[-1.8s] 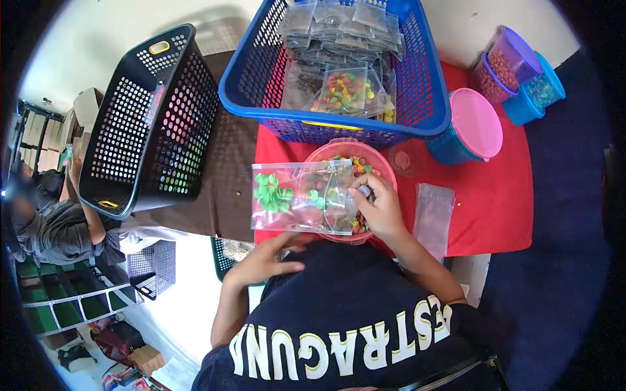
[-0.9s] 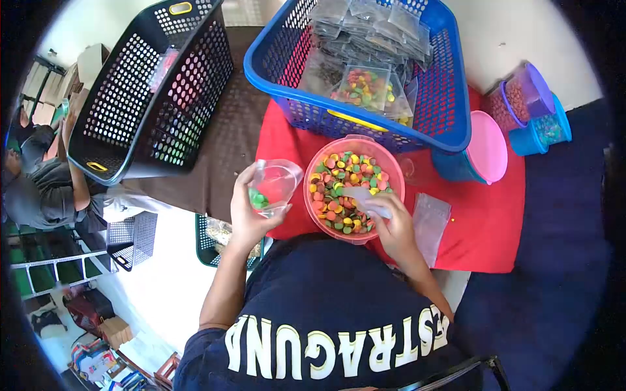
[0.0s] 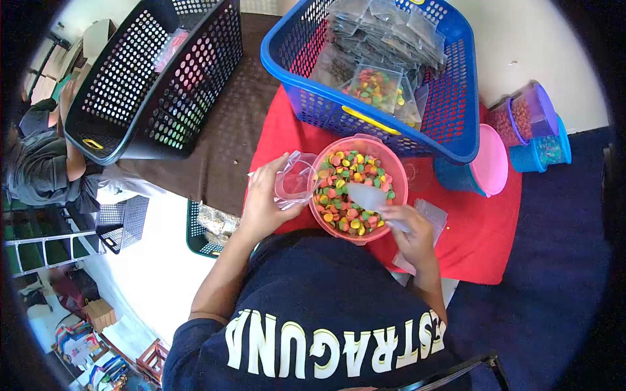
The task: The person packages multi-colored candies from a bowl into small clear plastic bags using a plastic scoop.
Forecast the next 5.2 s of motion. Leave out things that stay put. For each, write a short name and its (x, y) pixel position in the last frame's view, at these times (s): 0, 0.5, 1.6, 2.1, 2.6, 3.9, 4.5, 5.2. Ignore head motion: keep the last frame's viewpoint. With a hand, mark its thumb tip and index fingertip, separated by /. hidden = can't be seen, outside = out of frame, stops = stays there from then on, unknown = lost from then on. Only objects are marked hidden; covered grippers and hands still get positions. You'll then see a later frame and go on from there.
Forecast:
clear plastic bag with green candies: (292, 180) (291, 181) (296, 179) (291, 179) (292, 181) (294, 181) (294, 183) (292, 199)
translucent plastic scoop: (374, 200) (373, 193) (352, 199) (357, 197) (373, 191) (353, 201) (363, 197) (373, 195)
left hand: (300, 203)/(285, 156) (300, 205)/(283, 159) (301, 205)/(286, 154) (294, 206)/(282, 156) (296, 206)/(285, 156) (299, 208)/(285, 156) (302, 210)/(293, 160) (306, 222)/(294, 181)
right hand: (389, 223)/(386, 213) (384, 208)/(384, 203) (363, 205)/(363, 203) (377, 202)/(377, 198) (395, 199)/(397, 196) (373, 204)/(378, 201) (396, 200)/(401, 196) (392, 207)/(394, 201)

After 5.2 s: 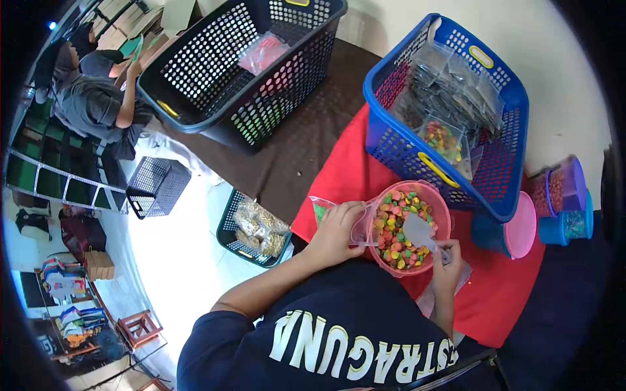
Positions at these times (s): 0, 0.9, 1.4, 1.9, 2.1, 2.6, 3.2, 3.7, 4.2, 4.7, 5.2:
clear plastic bag with green candies: (356, 221) (346, 243) (349, 238) (352, 232) (354, 229) stops
translucent plastic scoop: (422, 235) (412, 233) (432, 228) (404, 242) (421, 232) (415, 231) (414, 232) (404, 222) (412, 219) (416, 219) (409, 216)
left hand: (361, 244)/(364, 205) (352, 264)/(350, 225) unknown
right hand: (434, 249)/(438, 244) (424, 245)/(428, 241) (440, 239)/(444, 234) (416, 256)/(418, 249) (431, 244)/(435, 240) (417, 243)/(421, 239) (425, 239)/(426, 236) (412, 231)/(415, 226) (421, 229)/(425, 225) (427, 230)/(429, 224) (418, 226)/(422, 222)

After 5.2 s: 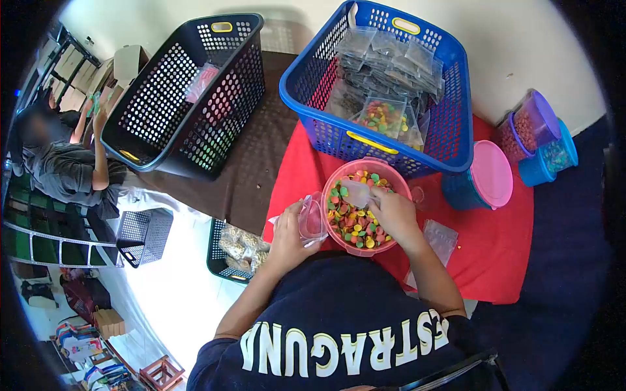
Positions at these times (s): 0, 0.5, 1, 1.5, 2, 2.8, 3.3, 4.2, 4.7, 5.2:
clear plastic bag with green candies: (308, 219) (309, 218) (308, 218) (305, 218) (302, 229) (307, 276) (280, 290) (290, 235) (299, 208) (303, 204)
translucent plastic scoop: (359, 195) (370, 186) (358, 195) (366, 189) (363, 202) (377, 215) (372, 237) (363, 214) (366, 208) (353, 199)
left hand: (320, 240)/(301, 200) (319, 240)/(303, 199) (319, 240)/(301, 199) (319, 239)/(302, 199) (318, 249)/(300, 209) (314, 294)/(311, 261) (282, 304)/(284, 282) (295, 256)/(288, 217) (307, 228)/(294, 190) (312, 225)/(297, 185)
right hand: (370, 202)/(374, 197) (384, 200)/(384, 190) (370, 202)/(372, 197) (379, 205)/(379, 194) (379, 213)/(379, 204) (387, 235)/(392, 228) (373, 265)/(380, 254) (372, 228)/(377, 221) (375, 218)/(377, 214) (359, 210)/(366, 208)

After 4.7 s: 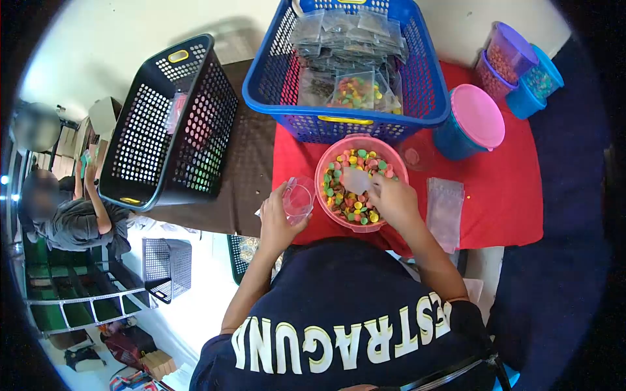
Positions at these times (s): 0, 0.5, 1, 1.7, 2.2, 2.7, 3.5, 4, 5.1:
translucent plastic scoop: (359, 182) (344, 177) (346, 180) (348, 187) (348, 189) (346, 189) (345, 186) (357, 175) (349, 181)
right hand: (370, 189)/(372, 184) (353, 186)/(359, 182) (360, 187)/(361, 181) (363, 195)/(365, 191) (360, 198)/(361, 192) (361, 196)/(362, 193) (358, 191)/(360, 190) (375, 182)/(375, 182) (362, 186)/(364, 181)

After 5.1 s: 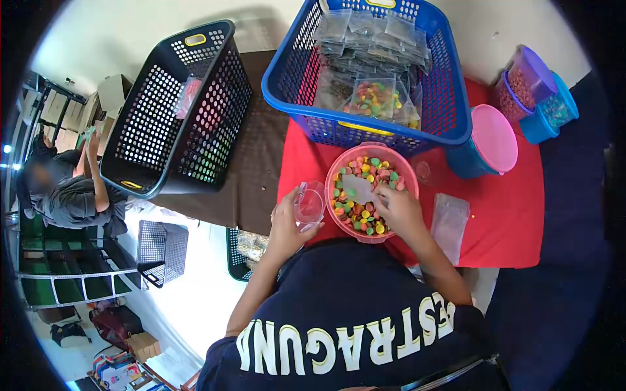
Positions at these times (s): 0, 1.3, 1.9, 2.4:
translucent plastic scoop: (361, 191) (368, 195) (363, 207) (355, 207)
right hand: (374, 198)/(376, 193) (385, 204)/(389, 199) (377, 215)/(381, 208) (367, 215)/(371, 212)

